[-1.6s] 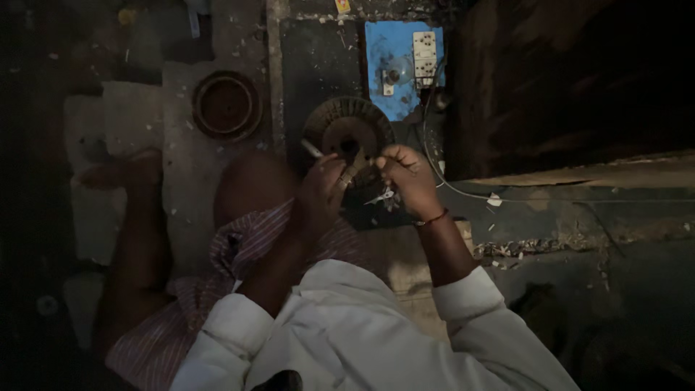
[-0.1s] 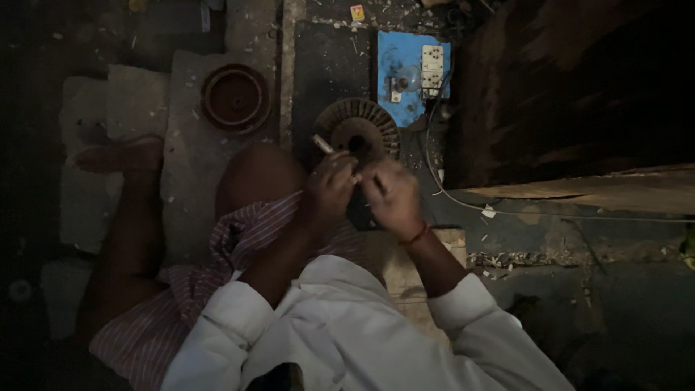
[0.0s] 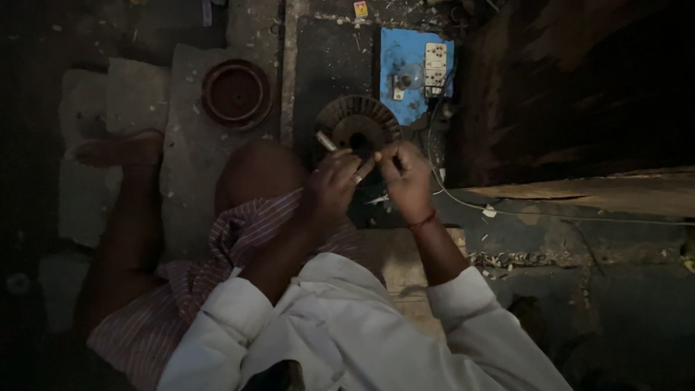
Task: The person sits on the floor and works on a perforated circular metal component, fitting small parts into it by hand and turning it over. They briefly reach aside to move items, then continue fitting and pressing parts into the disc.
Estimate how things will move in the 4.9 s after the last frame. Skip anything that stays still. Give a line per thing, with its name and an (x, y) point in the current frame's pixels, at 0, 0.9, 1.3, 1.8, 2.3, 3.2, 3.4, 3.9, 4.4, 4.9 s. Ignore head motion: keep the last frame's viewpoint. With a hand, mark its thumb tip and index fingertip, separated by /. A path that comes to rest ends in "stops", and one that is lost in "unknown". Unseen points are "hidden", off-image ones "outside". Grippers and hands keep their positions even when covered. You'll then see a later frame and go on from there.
left hand: (353, 176)/(357, 162) (345, 176)/(346, 160) (342, 176)/(344, 159) (342, 177)/(343, 161) (340, 174)/(334, 150) (344, 166)/(349, 148) (346, 169)/(349, 154) (351, 168)/(348, 151) (352, 172)/(356, 154) (347, 173)/(352, 155)
right hand: (378, 160)/(378, 163) (372, 154)/(374, 157) (374, 153)/(372, 156) (372, 150)/(373, 151) (387, 151)/(386, 153) (390, 146)/(388, 146) (381, 150)/(383, 148) (369, 156)/(374, 150) (373, 154)/(375, 153) (370, 153)/(372, 156)

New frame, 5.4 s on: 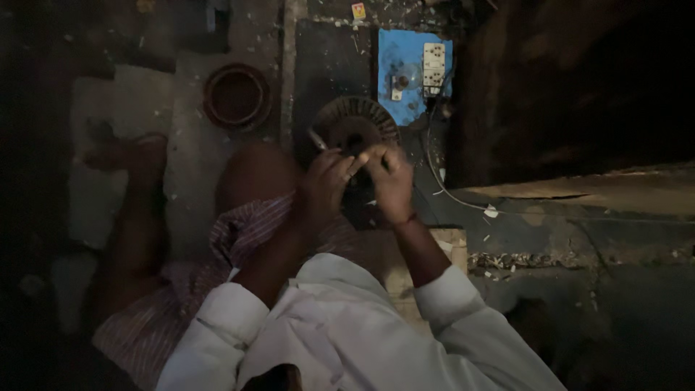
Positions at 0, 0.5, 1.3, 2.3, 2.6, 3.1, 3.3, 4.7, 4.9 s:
perforated metal disc with shaft: (345, 165) (341, 167) (342, 166) (341, 165) (341, 162) (357, 150) (361, 145) (350, 142) (350, 142)
small dark piece of sandpaper: (361, 156) (352, 167) (360, 155) (357, 147) (389, 153) (398, 161) (401, 160) (368, 165) (364, 166)
left hand: (344, 174)/(349, 160) (341, 177)/(350, 163) (340, 179)/(343, 159) (334, 173)/(338, 158) (339, 170)/(340, 152) (357, 146)/(351, 129) (361, 143)/(356, 130) (362, 169)/(366, 166) (360, 169)/(361, 167)
right hand: (366, 154)/(368, 157) (358, 163)/(361, 167) (363, 156)/(366, 164) (363, 148)/(363, 155) (397, 150)/(395, 150) (406, 158)/(402, 152) (411, 157)/(407, 151) (378, 167)/(374, 163) (371, 167)/(372, 164)

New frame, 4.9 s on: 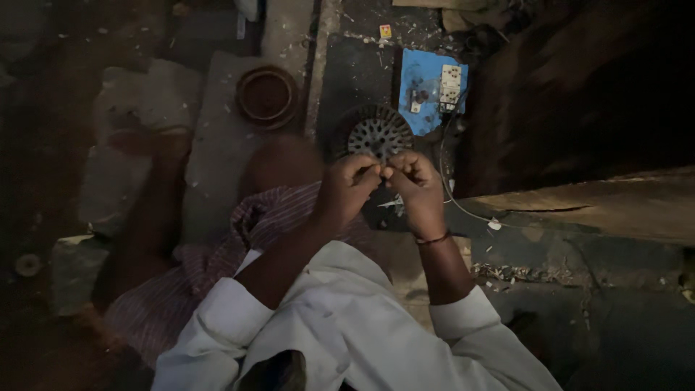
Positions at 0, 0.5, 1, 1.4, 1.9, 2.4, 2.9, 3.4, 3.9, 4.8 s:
left hand: (379, 170)/(379, 169) (377, 176)/(375, 172) (380, 179)/(378, 172) (375, 177)/(377, 180) (375, 180)/(374, 177) (376, 181)/(378, 184) (382, 183)/(380, 183) (380, 179)/(383, 181) (381, 181)/(381, 178) (379, 180)/(376, 174)
right hand: (390, 168)/(391, 166) (394, 173)/(388, 172) (393, 171)/(390, 173) (394, 172)/(390, 174) (390, 176)/(390, 170) (388, 185)/(383, 178) (387, 183)/(386, 178) (391, 182)/(391, 175) stops

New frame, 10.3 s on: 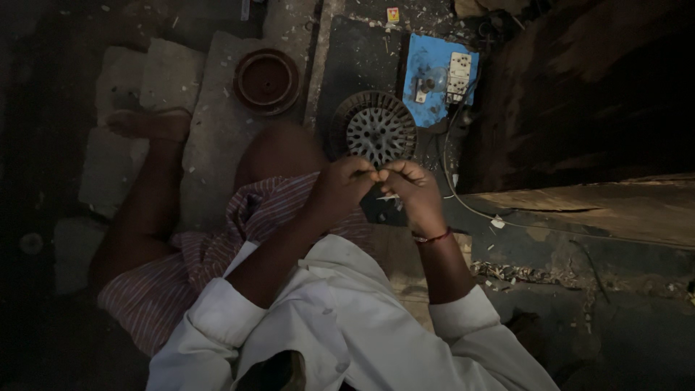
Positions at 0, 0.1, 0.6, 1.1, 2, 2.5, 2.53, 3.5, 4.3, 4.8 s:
perforated metal disc with shaft: (375, 135) (375, 135) (375, 135) (375, 135) (375, 135) (377, 141) (377, 142) (352, 155) (361, 167) (361, 174)
small dark piece of sandpaper: (379, 174) (378, 173) (374, 175) (373, 178) (375, 182) (415, 183) (415, 184) (398, 165) (381, 159) (374, 166)
left hand: (374, 177)/(370, 179) (372, 177)/(370, 177) (371, 179)/(368, 183) (371, 181)/(372, 180) (367, 181)/(361, 173) (376, 156)/(374, 143) (375, 152)/(373, 142) (332, 152)/(355, 152) (349, 152)/(364, 156) (351, 158)/(365, 171)
right hand: (385, 173)/(381, 173) (385, 172)/(383, 170) (383, 175)/(381, 172) (376, 179)/(377, 178) (383, 183)/(380, 181) (420, 182)/(416, 185) (420, 181)/(416, 185) (407, 161)/(403, 162) (389, 161)/(386, 157) (388, 181)/(373, 168)

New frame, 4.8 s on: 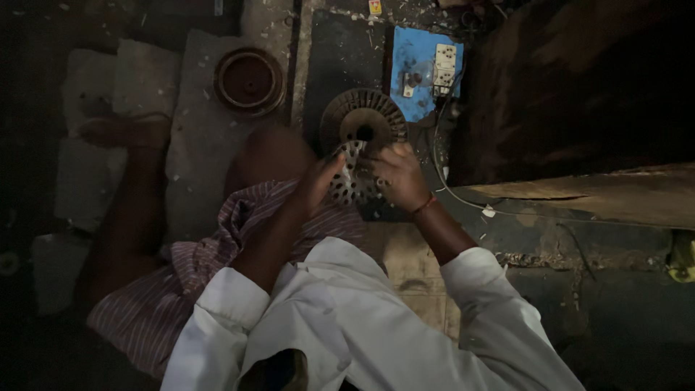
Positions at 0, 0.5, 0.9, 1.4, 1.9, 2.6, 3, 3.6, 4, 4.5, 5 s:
perforated metal disc with shaft: (353, 172) (348, 175) (351, 173) (346, 166) (349, 167) (345, 160) (345, 161) (343, 164) (344, 166) stops
small dark piece of sandpaper: (365, 163) (362, 165) (367, 167) (368, 162) (369, 171) (378, 164) (382, 166) (373, 159) (375, 151) (368, 151) (374, 147)
left hand: (341, 156)/(355, 167) (341, 168)/(352, 166) (340, 167)/(347, 171) (333, 159)/(343, 161) (335, 158)/(346, 162) (325, 156)/(332, 157) (328, 155)/(335, 158) (326, 161)/(333, 159) (326, 163)/(328, 164) (328, 164)/(332, 160) (333, 168)/(342, 160)
right hand: (380, 177)/(365, 165) (368, 178)/(360, 166) (376, 177)/(370, 172) (373, 172)/(370, 167) (377, 181)/(369, 177) (385, 166)/(382, 167) (388, 167)/(385, 167) (377, 165)/(374, 161) (376, 160)/(374, 153) stops

